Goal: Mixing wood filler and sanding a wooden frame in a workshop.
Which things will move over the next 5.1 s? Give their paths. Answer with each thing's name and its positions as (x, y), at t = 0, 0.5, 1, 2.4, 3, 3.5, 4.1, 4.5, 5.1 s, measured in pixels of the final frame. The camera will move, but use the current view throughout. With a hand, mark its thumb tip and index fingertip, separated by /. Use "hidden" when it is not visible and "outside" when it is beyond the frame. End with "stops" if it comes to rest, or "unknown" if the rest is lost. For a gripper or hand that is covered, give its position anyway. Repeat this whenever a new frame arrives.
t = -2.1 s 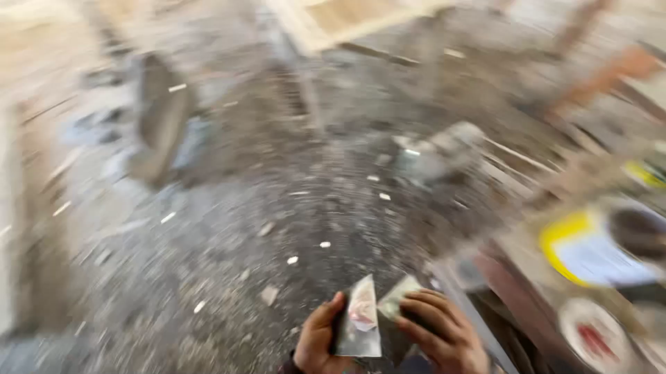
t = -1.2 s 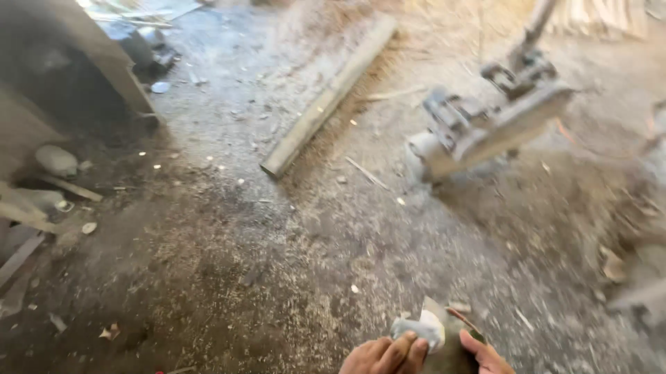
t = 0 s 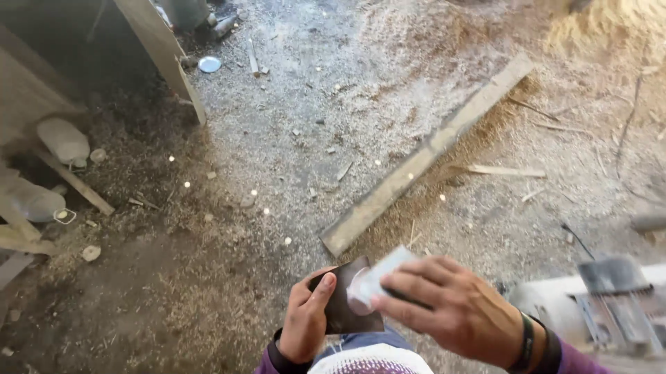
larger metal scraper plate with filler: (347, 298) (307, 116) outside outside outside outside outside outside outside
smaller metal scraper blade: (383, 277) (304, 46) outside outside outside outside outside outside outside
left hand: (331, 275)/(349, 272) (293, 102)/(280, 94) outside outside outside outside outside outside outside
right hand: (401, 318)/(375, 298) (316, 70)/(300, 53) outside outside outside outside outside outside outside

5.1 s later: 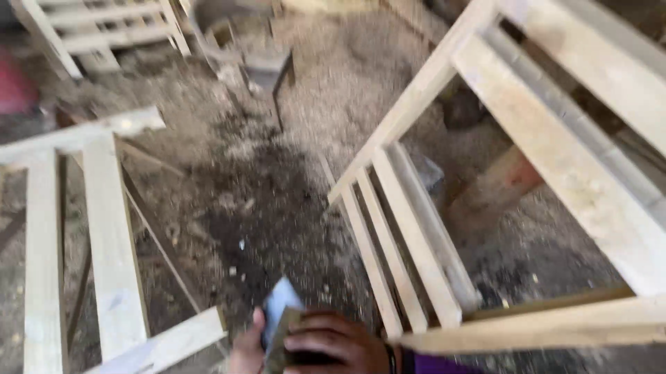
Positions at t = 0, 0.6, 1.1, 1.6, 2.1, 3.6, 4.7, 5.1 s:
larger metal scraper plate with filler: (279, 310) (265, 170) (245, 113) (185, 71) outside (25, 94) outside outside
smaller metal scraper blade: (285, 338) (294, 121) (246, 75) (189, 52) (178, 54) outside (7, 79) (21, 69)
left hand: (265, 323)/(277, 319) (236, 159)/(250, 160) (231, 104)/(245, 104) (173, 65)/(189, 60) (135, 1)/outside (3, 97)/(20, 97) outside outside
right hand: (311, 373)/(294, 355) (318, 135)/(291, 123) (260, 85)/(241, 81) (203, 68)/(186, 55) (196, 45)/(189, 54) (16, 53)/outside outside (8, 63)/(6, 79)

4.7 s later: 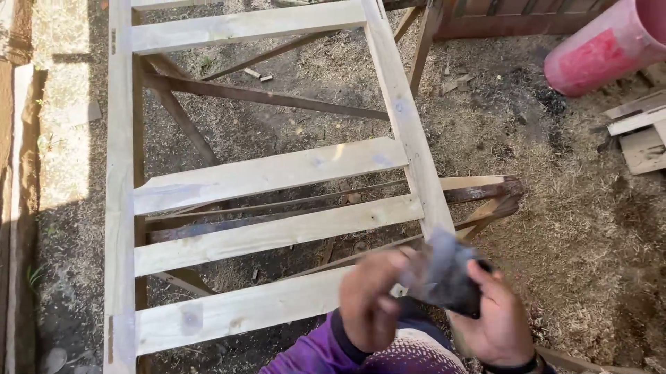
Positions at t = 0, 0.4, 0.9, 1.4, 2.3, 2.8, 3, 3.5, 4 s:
larger metal scraper plate with filler: (412, 272) (442, 283) (379, 296) (358, 266) (307, 264) (287, 275) (284, 258) (282, 261) (277, 276)
smaller metal scraper blade: (452, 274) (473, 297) (412, 292) (422, 270) (426, 197) (452, 178) (451, 182) (454, 191) (426, 195)
left hand: (359, 286)/(372, 244) (438, 325)/(452, 291) (365, 267)/(390, 270) (336, 253)/(355, 253) (278, 259)/(291, 252) (262, 269)/(277, 270) (257, 250)/(267, 246) (256, 249)/(268, 246) (248, 267)/(261, 261)
right hand: (484, 264)/(470, 240) (483, 283)/(459, 263) (420, 322)/(403, 308) (435, 297)/(409, 280) (447, 207)/(425, 200) (456, 178)/(449, 166) (453, 182)/(452, 169) (459, 190)/(457, 177) (440, 200)/(425, 196)

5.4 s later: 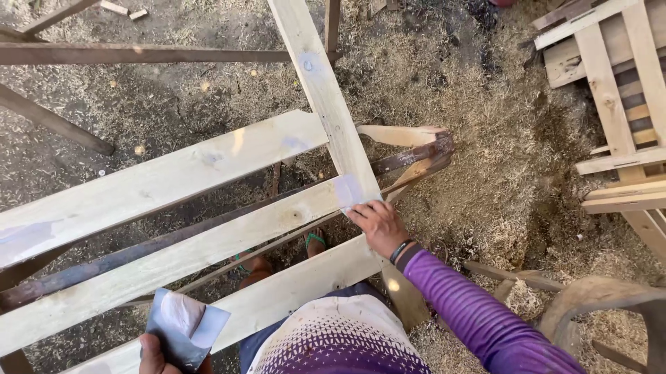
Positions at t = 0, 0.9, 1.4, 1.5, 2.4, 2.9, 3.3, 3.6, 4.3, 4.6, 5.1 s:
larger metal scraper plate with filler: (185, 327) (182, 323) (185, 318) (182, 324) (179, 328) (172, 342) (175, 342) (170, 333) stops
smaller metal scraper blade: (352, 208) (330, 208) (318, 208) hidden hidden hidden (296, 226) (310, 200) (320, 211) (312, 225) (316, 203)
left hand: (139, 340)/(161, 309) (134, 335)/(162, 304) (139, 328)/(165, 302) (135, 334)/(158, 305) (136, 344)/(159, 314) (126, 356)/(151, 323) (130, 356)/(154, 324) (125, 346)/(150, 315) (129, 340)/(155, 311) (134, 338)/(159, 309) (129, 341)/(155, 311)
right hand: (368, 221)/(350, 210) (350, 188)/(351, 172) (330, 218)/(318, 202) (339, 213)/(320, 200) (328, 196)/(325, 181) (290, 240)/(275, 225) (295, 239)/(278, 224) (318, 216)/(309, 198) (331, 226)/(310, 212) (331, 242)/(312, 225) (317, 218)/(319, 198)

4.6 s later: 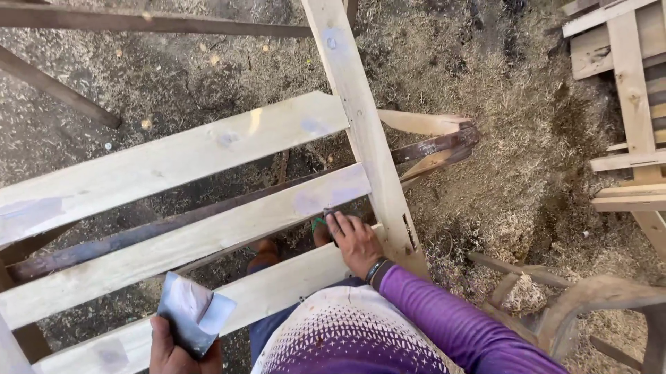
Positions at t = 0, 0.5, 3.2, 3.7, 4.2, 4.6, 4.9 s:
larger metal scraper plate with filler: (194, 313) (189, 314) hidden hidden (202, 312) (190, 328) (186, 352)
smaller metal scraper blade: (331, 213) (334, 190) (329, 125) (317, 120) (363, 182) (398, 231) (396, 240)
right hand: (349, 232)/(331, 213) (335, 206)/(338, 185) (339, 129)/(337, 116) (331, 118)/(325, 110) (411, 241)/(390, 232) (408, 250)/(386, 239) (407, 254)/(383, 241)

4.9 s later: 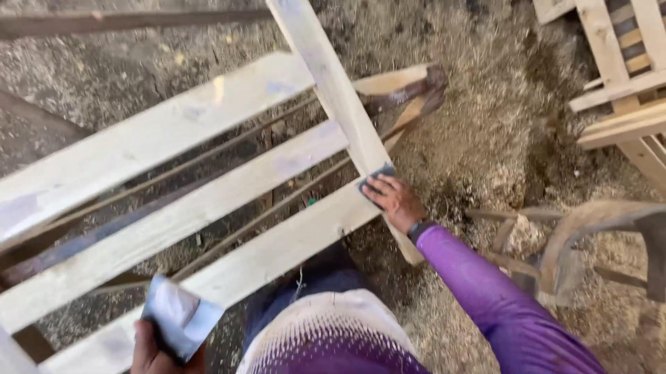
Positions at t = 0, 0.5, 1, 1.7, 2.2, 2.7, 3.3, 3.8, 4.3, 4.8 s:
larger metal scraper plate with filler: (180, 317) (172, 328) (181, 318) (187, 308) (252, 278) (232, 264) (224, 276) (217, 276) (218, 272) (219, 286)
smaller metal scraper blade: (376, 184) (391, 172) (380, 187) (365, 207) (322, 274) hidden hidden hidden hidden hidden
left hand: (132, 327)/(156, 296) (126, 341)/(148, 307) (136, 325)/(160, 296) (147, 311)/(169, 288) (224, 285)/(249, 277) (193, 274)/(218, 263) (188, 281)/(205, 267) (186, 278)/(199, 272) (182, 277)/(202, 265) (178, 294)/(197, 279)
right hand: (389, 195)/(363, 186) (391, 184)/(386, 168) (382, 210)/(371, 188) (376, 217)/(368, 196) (346, 293)/(315, 286) (386, 228)/(373, 215) (389, 212)/(388, 190) (385, 218)/(380, 196) (395, 205)/(392, 191) (399, 206)/(398, 191)

